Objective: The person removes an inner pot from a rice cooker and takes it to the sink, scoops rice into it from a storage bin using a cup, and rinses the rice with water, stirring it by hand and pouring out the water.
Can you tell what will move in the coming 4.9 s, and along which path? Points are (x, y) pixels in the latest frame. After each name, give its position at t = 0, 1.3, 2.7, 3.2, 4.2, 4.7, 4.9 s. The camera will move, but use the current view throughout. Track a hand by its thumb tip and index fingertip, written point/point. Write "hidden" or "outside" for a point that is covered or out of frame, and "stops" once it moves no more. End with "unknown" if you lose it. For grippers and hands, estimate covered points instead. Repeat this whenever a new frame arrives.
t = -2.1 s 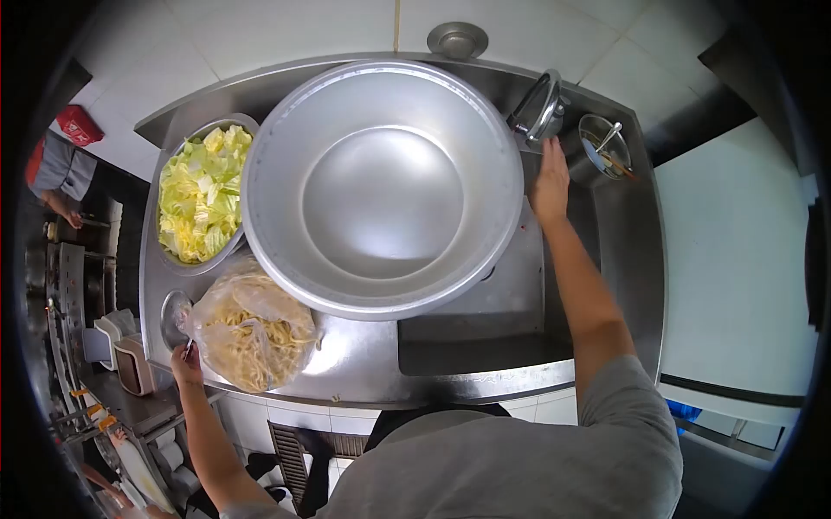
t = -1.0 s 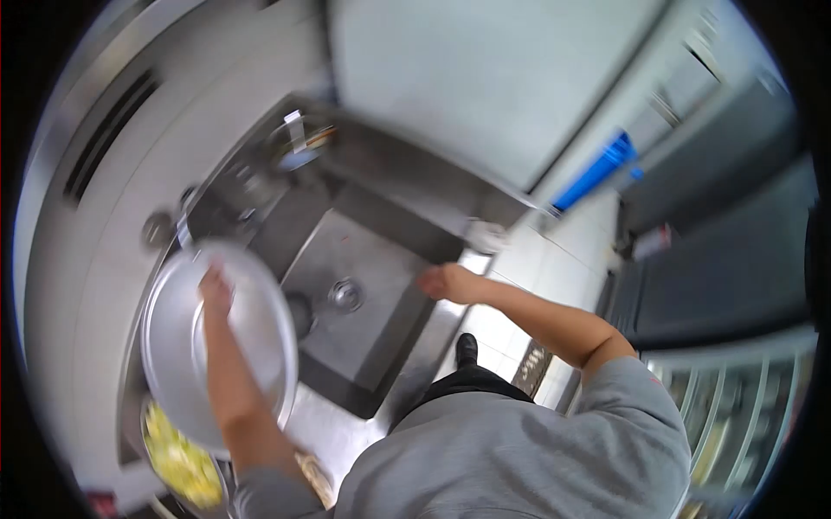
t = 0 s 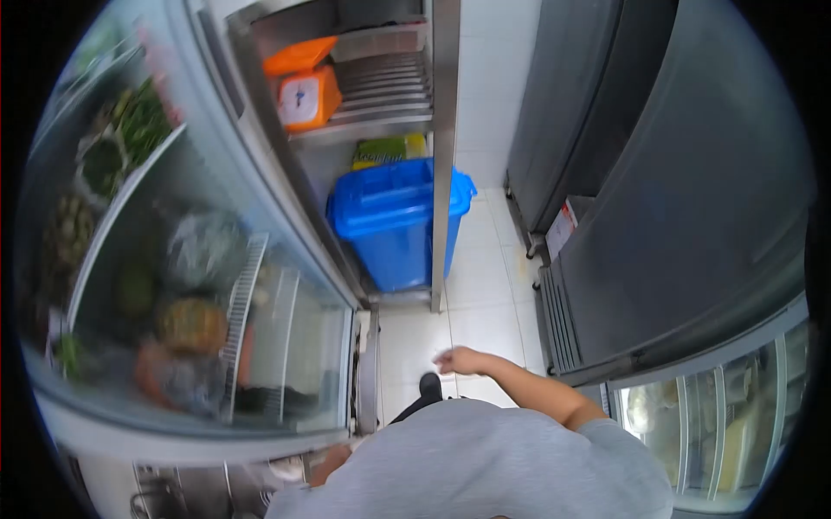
blue plastic bin lid: (396, 195) (415, 189) (502, 100) (521, 45) (393, 71) stops
left hand: (355, 448)/(348, 447) (433, 315)/(428, 320) (459, 350)/(456, 356) (435, 282)/(428, 286) (443, 373)/(442, 375) (491, 383)/(491, 389) (484, 376)/(484, 381)
right hand: (441, 374)/(435, 362) (459, 192)/(457, 200) (518, 97)/(512, 92) (571, 79)/(565, 67) (439, 143)/(437, 151) (408, 237)/(406, 233) (399, 238)/(392, 233)

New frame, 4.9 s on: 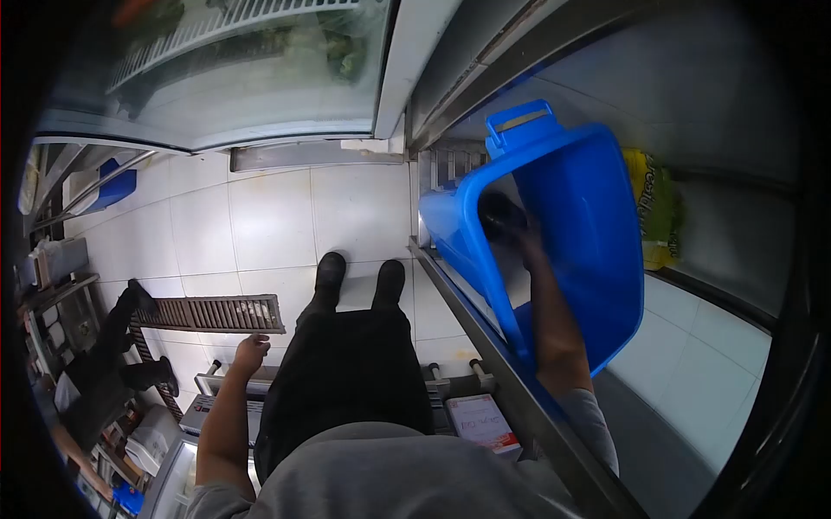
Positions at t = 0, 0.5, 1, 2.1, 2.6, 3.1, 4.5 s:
steel measuring cup: (501, 217) (527, 241) (554, 269) (56, 263) hidden hidden (268, 308)
left hand: (268, 346)/(266, 341) (258, 359)/(255, 355) (254, 364)/(252, 358) (161, 368)/(166, 370) (163, 402)/(170, 402) (138, 373)/(149, 379) (206, 378)/(212, 376)
right hand: (510, 223)/(522, 210) (480, 251)/(469, 239) (564, 302)/(561, 278) unknown

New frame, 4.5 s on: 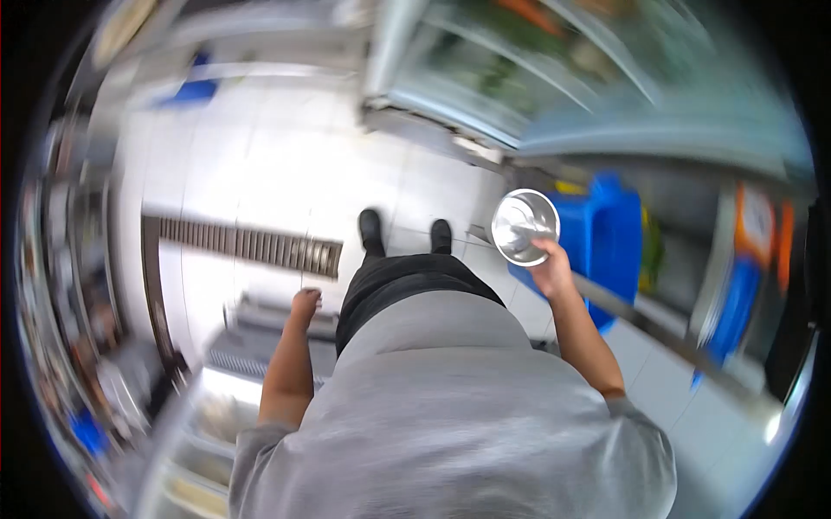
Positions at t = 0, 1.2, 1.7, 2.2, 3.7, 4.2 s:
steel measuring cup: (525, 227) hidden (586, 220) (644, 236) hidden (285, 99)
left hand: (318, 291)/(320, 292) (376, 303)/(373, 303) (371, 298)/(368, 297) (286, 265)/(287, 264) (331, 317)/(335, 316) (244, 277)/(247, 277)
right hand: (537, 241)/(528, 226) (581, 232)/(581, 231) (583, 233)/(579, 227) (637, 243)/(642, 236) unknown

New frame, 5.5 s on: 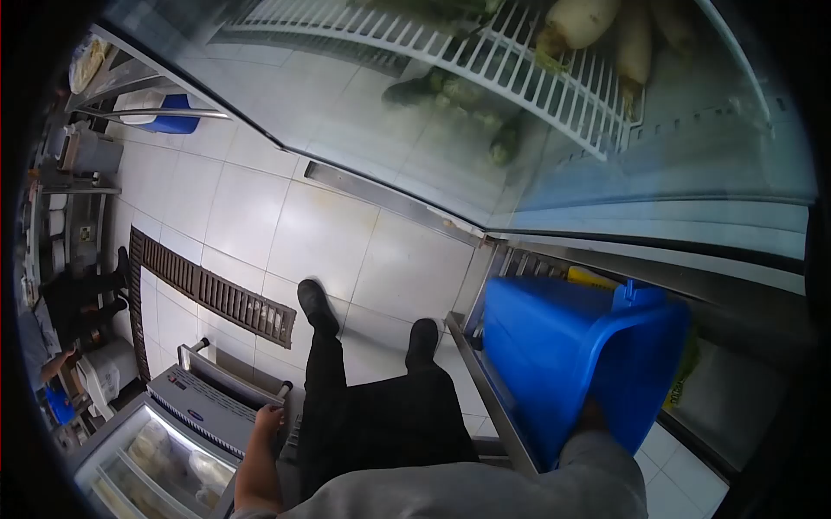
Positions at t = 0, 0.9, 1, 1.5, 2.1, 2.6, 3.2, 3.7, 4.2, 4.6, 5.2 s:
steel measuring cup: hidden (650, 394) (645, 408) (37, 191) hidden hidden (626, 498) (609, 405) (599, 371) (594, 356) (517, 405)
left hand: (283, 411)/(282, 411) (193, 368)/(198, 366) (183, 352)/(187, 349) (162, 365)/(168, 366) (180, 403)/(186, 403) (139, 362)/(143, 362) (160, 330)/(165, 328) (280, 381)/(281, 378) (284, 409)/(285, 409) (257, 404)/(260, 402) (145, 350)/(150, 348)
right hand: (583, 336)/(585, 335) (624, 408)/(627, 385) (616, 438)/(629, 397) unknown

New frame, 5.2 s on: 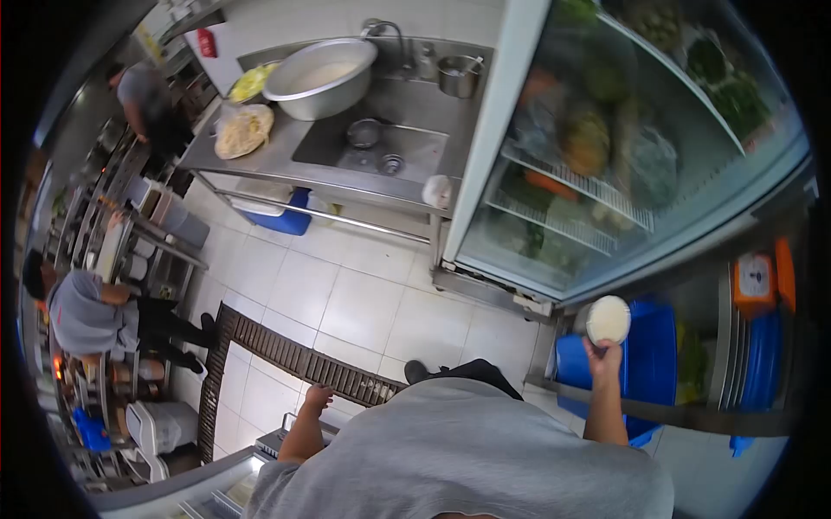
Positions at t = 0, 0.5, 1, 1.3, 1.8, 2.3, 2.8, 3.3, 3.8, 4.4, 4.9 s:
steel measuring cup: (605, 322) (363, 148) outside outside (419, 281) (649, 356) hidden hidden hidden (603, 329) (350, 135)
left hand: (331, 388)/(332, 389) (338, 403)/(337, 407) (352, 421)/(354, 422) (360, 430)/(362, 433) (305, 389)/(303, 391) (375, 384)/(375, 385) (429, 422)/(423, 424) (424, 440)/(419, 442) (409, 438)/(404, 441) (327, 400)/(326, 402) (328, 415)/(333, 416)
right hand: (602, 341)/(605, 326) (380, 158)/(379, 155) outside (305, 4)/outside (435, 275)/(426, 273) (652, 344)/(658, 337) (620, 342)/(621, 343) (614, 339)/(613, 339) (620, 317)/(618, 315) (601, 345)/(601, 339) (369, 148)/(364, 144)

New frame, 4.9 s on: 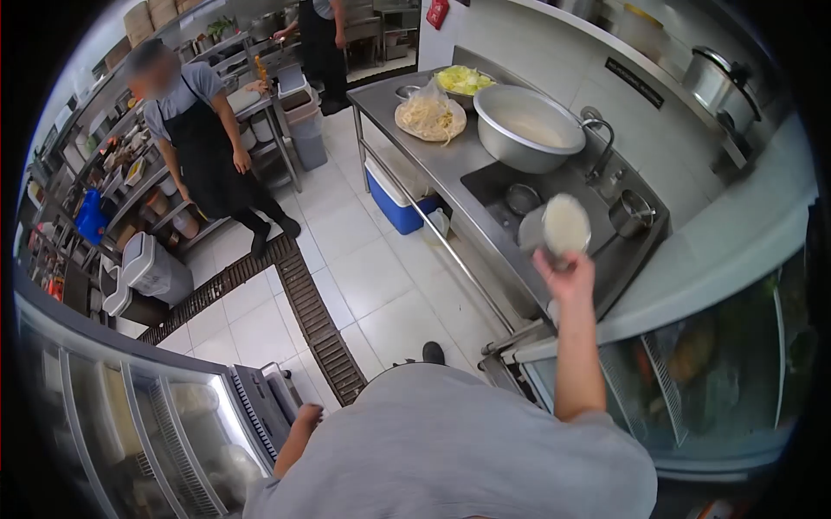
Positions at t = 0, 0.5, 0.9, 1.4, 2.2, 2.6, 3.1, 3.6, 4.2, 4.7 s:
steel measuring cup: (558, 227) (577, 65) (496, 223) outside hidden hidden hidden hidden hidden hidden
left hand: (322, 405)/(325, 409) (328, 419)/(327, 421) (331, 369)/(328, 369) (366, 350)/(366, 347) (343, 333)/(339, 334) (414, 175)/(413, 179) (495, 96)/(498, 92) (485, 95)/(494, 94) stops
right hand: (568, 254)/(560, 242) (576, 81)/(578, 57) (514, 225)/(509, 230) outside (503, 277)/(499, 279) (495, 155)/(491, 157) (520, 124)/(526, 122) (527, 150)/(530, 153) unknown

